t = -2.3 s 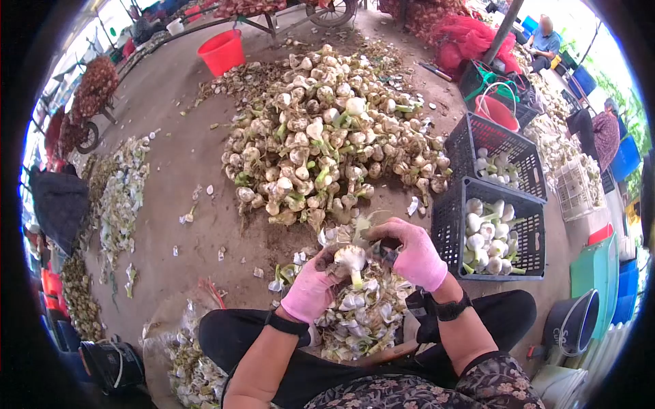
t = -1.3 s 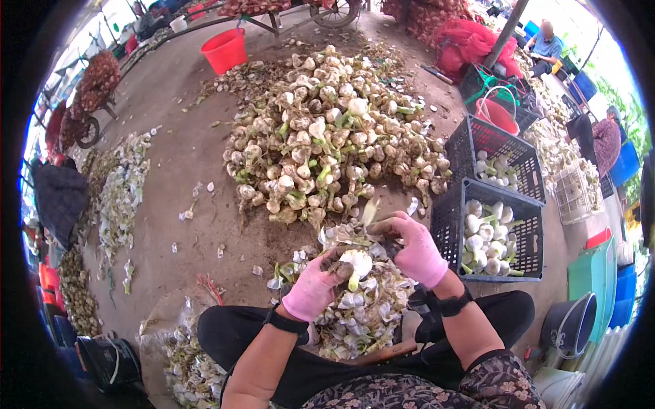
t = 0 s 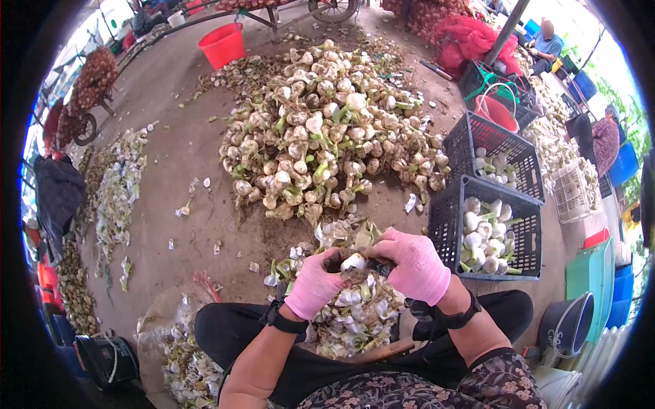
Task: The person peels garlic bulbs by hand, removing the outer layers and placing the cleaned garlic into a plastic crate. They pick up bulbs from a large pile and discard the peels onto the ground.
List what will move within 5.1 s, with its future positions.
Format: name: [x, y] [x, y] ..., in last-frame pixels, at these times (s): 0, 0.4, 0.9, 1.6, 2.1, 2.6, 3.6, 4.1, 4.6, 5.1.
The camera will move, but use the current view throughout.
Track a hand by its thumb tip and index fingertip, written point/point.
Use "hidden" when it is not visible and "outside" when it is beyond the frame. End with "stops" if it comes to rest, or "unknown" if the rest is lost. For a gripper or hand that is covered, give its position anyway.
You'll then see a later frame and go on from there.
small garlic bulb with short stalk: [354, 263] [355, 271] [357, 265] [367, 265] [367, 242] hidden hidden hidden hidden hidden
garlic bulb with green stalk: hidden hidden hidden hidden hidden hidden [334, 236] [332, 245] [328, 243] [355, 259]
small dark knife: [377, 266] [371, 275] [383, 264] [380, 245] hidden hidden [351, 228] [357, 238] [370, 242] [374, 243]
left hand: [363, 274]/[358, 257] [367, 283]/[361, 262] [366, 280]/[360, 256] [371, 281]/[365, 254] [357, 267]/[353, 235] [353, 271]/[345, 243] [337, 255]/[327, 226] [333, 263]/[323, 234] [330, 251]/[323, 233] [350, 279]/[346, 243]
right hand: [390, 264]/[369, 253] [383, 268]/[376, 259] [393, 258]/[375, 246] [390, 247]/[384, 240] [384, 242]/[383, 229] [392, 194]/[387, 187] [338, 221]/[335, 211] [347, 236]/[344, 226] [358, 241]/[355, 230] [384, 228]/[371, 209]

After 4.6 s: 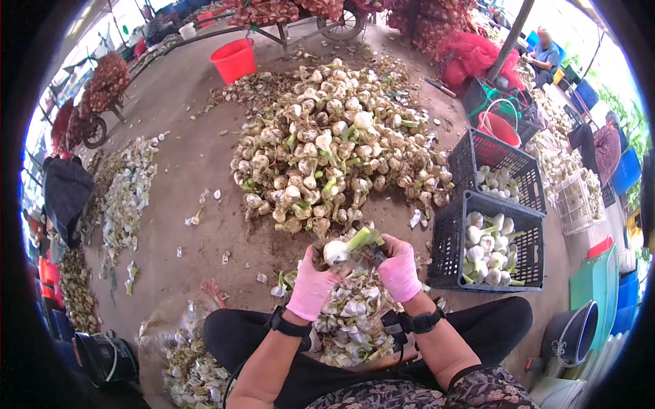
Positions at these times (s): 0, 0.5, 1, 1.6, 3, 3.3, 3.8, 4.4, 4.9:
garlic bulb with green stalk: [337, 253] [361, 267] [357, 264] [362, 279] [365, 274] [362, 273] [363, 276] [485, 160] hidden
small dark knife: [376, 253] [380, 253] [385, 254] [375, 253] [388, 255] [386, 266] [386, 253] hidden hidden
left hand: [339, 260]/[331, 244] [357, 286]/[354, 252] [361, 279]/[357, 253] [353, 291]/[360, 272] [366, 283]/[365, 262] [375, 281]/[370, 261] [376, 288]/[363, 259] [365, 273]/[353, 253] [362, 264]/[349, 248]
right hand: [365, 252]/[362, 241] [389, 240]/[377, 222] [378, 261]/[369, 247] [373, 251]/[372, 240] [387, 257]/[376, 241] [388, 270]/[372, 257] [387, 255]/[378, 234] [460, 176]/[454, 168] [356, 212]/[357, 197]

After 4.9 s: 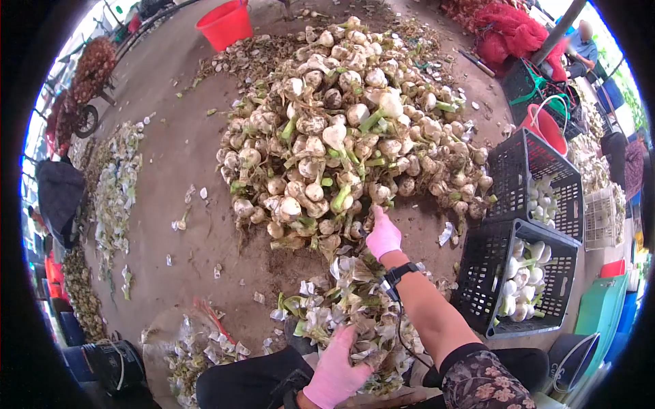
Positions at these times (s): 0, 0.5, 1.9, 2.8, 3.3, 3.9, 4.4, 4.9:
large garlic bulb with thick green stalk: hidden [368, 276] [386, 360] [359, 365] [379, 385] [375, 380] [374, 385] [381, 386]
small dark knife: hidden hidden [426, 353] [408, 362] [417, 352] [408, 382] [399, 363] [423, 348]
left hand: [383, 356]/[366, 324] [357, 353]/[345, 313] [375, 371]/[366, 333] [377, 385]/[360, 346] [386, 408]/[380, 358] [373, 400]/[377, 355] [357, 384]/[381, 364] [385, 403]/[385, 364]
right hand: [375, 231]/[377, 210] [385, 289]/[381, 277] [404, 356]/[403, 335] [395, 360]/[392, 348] [420, 343]/[422, 313] [404, 381]/[405, 368] [407, 358]/[403, 345] [415, 350]/[413, 337]

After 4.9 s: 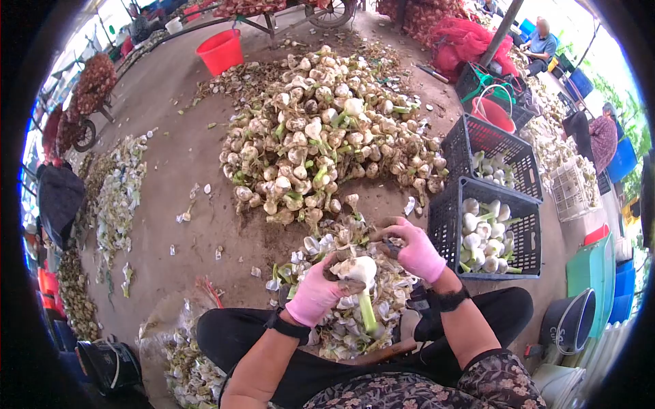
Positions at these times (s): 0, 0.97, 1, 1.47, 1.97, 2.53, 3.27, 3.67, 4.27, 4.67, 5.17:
large garlic bulb with thick green stalk: [357, 272] [355, 280] [356, 280] [353, 269] [458, 217] hidden hidden hidden hidden hidden hidden
garlic bulb with pale green stalk: hidden hidden hidden hidden hidden hidden [349, 241] [330, 249] [341, 243] [319, 253] [345, 264]
small dark knife: [387, 248] [370, 287] [372, 283] hidden hidden hidden hidden hidden hidden hidden [378, 246]
left hand: [362, 285]/[357, 255] [370, 298]/[363, 272] [370, 298]/[364, 272] [363, 285]/[354, 257] [361, 279]/[360, 250] [355, 271]/[351, 251] [330, 265]/[320, 235] [316, 272]/[308, 243] [318, 251]/[330, 237] [331, 263]/[321, 240] [338, 284]/[332, 248]
right hand: [381, 251]/[377, 238] [380, 276]/[372, 266] [379, 273]/[372, 264] [376, 260]/[370, 244] [462, 225]/[457, 216] [352, 227]/[347, 216] [349, 231]/[345, 226] [336, 234]/[334, 224] [367, 237]/[366, 219] [360, 252]/[349, 235] [378, 251]/[367, 231]

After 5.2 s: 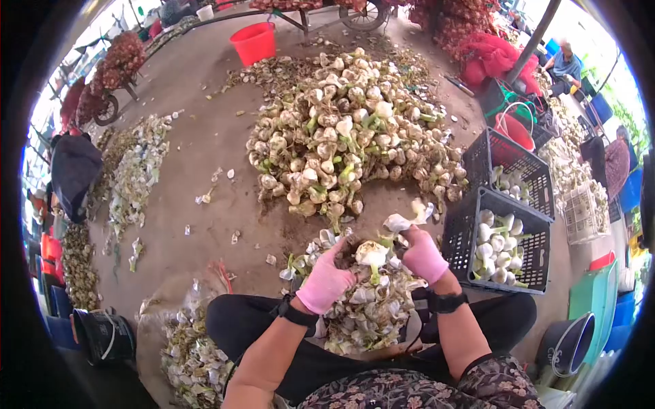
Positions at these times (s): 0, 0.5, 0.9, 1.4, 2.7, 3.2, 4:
small dark knife: [400, 242] [388, 259] [400, 247] [392, 267] hidden hidden hidden
left hand: [362, 273]/[359, 238] [361, 252]/[365, 239] [371, 265]/[374, 245] [373, 263]/[374, 251] [349, 243]/[342, 229] [345, 241]/[340, 227] [356, 259]/[348, 227]
right hand: [400, 247]/[392, 227] [394, 252]/[386, 236] [398, 248]/[390, 233] [401, 264]/[387, 251] [399, 219]/[398, 214] [346, 259]/[337, 248] [383, 233]/[390, 211]

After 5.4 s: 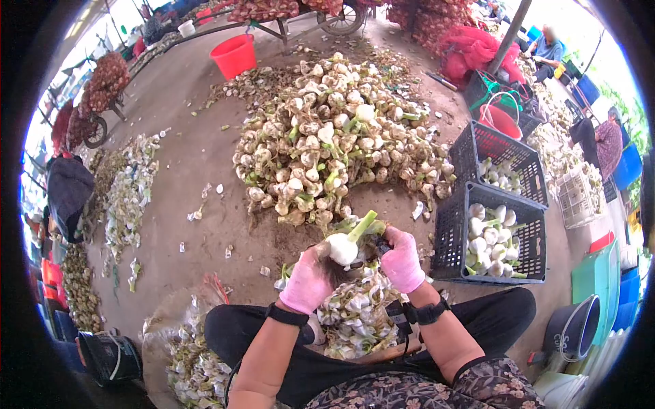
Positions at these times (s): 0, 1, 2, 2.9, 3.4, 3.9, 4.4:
garlic bulb with long slender stalk: [341, 248] [347, 255] [346, 253] [348, 258] [343, 254] [361, 269] [350, 265]
small dark knife: [380, 244] [374, 257] [375, 259] [386, 266] [370, 262] [386, 245] [371, 271]
left hand: [322, 241]/[345, 237] [355, 262]/[350, 246] [346, 256]/[350, 244] [339, 261]/[351, 246] [348, 257]/[346, 244] [368, 283]/[366, 258] [365, 278]/[350, 254]
right hand: [374, 245]/[366, 233] [371, 263]/[365, 242] [376, 259]/[363, 242] [379, 259]/[370, 244] [370, 259]/[368, 244] [391, 243]/[381, 233] [372, 271]/[359, 257]

